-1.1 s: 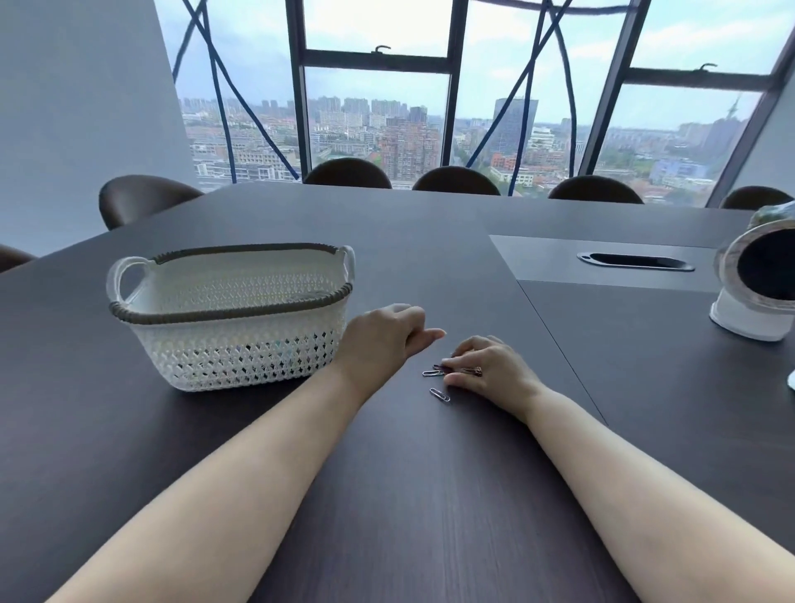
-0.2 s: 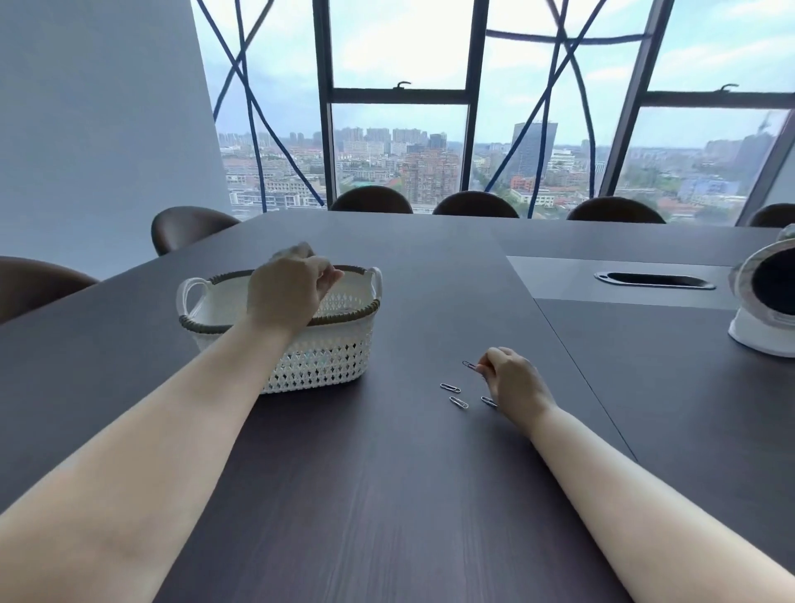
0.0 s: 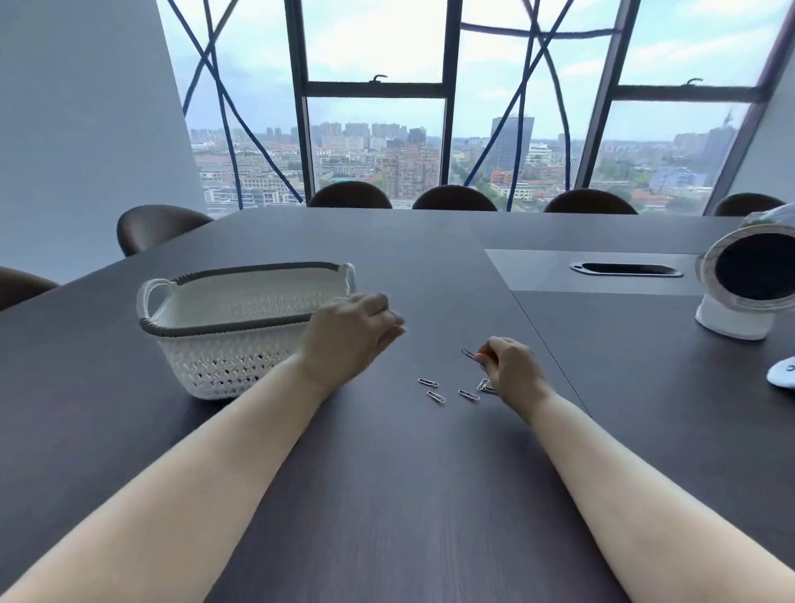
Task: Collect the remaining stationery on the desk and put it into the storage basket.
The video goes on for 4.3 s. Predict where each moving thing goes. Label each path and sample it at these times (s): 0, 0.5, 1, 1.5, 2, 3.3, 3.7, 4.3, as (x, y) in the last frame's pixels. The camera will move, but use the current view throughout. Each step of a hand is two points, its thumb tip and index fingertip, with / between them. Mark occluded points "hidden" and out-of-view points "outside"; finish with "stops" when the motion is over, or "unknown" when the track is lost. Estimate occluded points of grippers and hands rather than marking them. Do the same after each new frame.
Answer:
metal paper clip: (471, 356) (468, 379) hidden hidden hidden hidden hidden hidden
metal paper clip: (486, 388) (486, 388) (486, 388) (486, 388) (486, 388) (486, 388) (492, 420) (330, 327)
left hand: (404, 327)/(399, 323) (446, 392)/(438, 387) (442, 388)/(433, 385) (437, 391)/(430, 389) (385, 306)/(378, 307) (456, 393)/(472, 371) (442, 394)/(436, 391) (244, 297)/(213, 245)
right hand: (479, 354)/(481, 361) (481, 371)/(479, 377) (458, 387)/(482, 386) (459, 386)/(485, 390) (421, 304)/(456, 327) (497, 411)/(485, 406) (493, 411)/(500, 413) (382, 322)/(387, 329)

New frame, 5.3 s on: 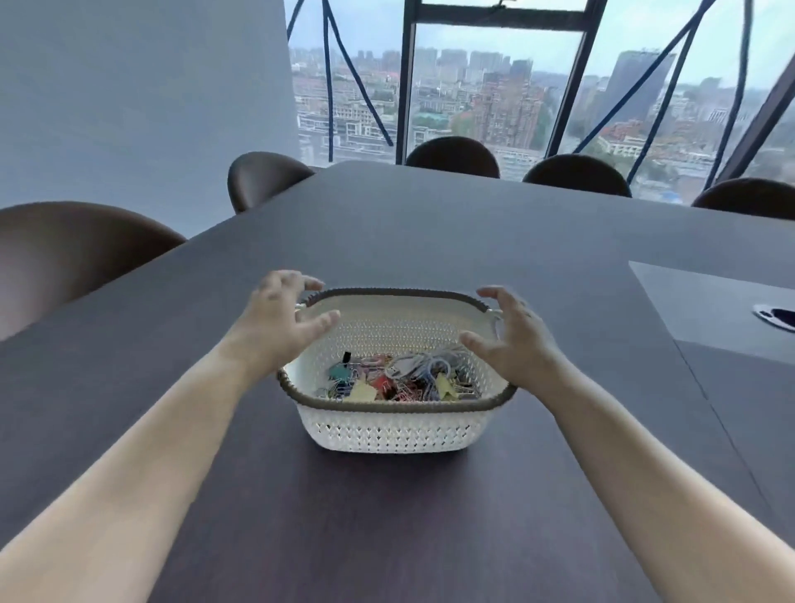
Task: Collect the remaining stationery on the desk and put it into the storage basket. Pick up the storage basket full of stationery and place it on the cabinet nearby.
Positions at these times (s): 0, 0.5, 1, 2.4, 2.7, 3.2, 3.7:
white woven storage basket: (395, 370) (400, 357) (354, 379) outside outside outside outside
left hand: (336, 311)/(320, 282) (319, 359)/(290, 298) (219, 391)/(219, 324) unknown
right hand: (460, 331)/(475, 290) (485, 346)/(503, 295) (467, 353)/(456, 307) outside outside outside outside

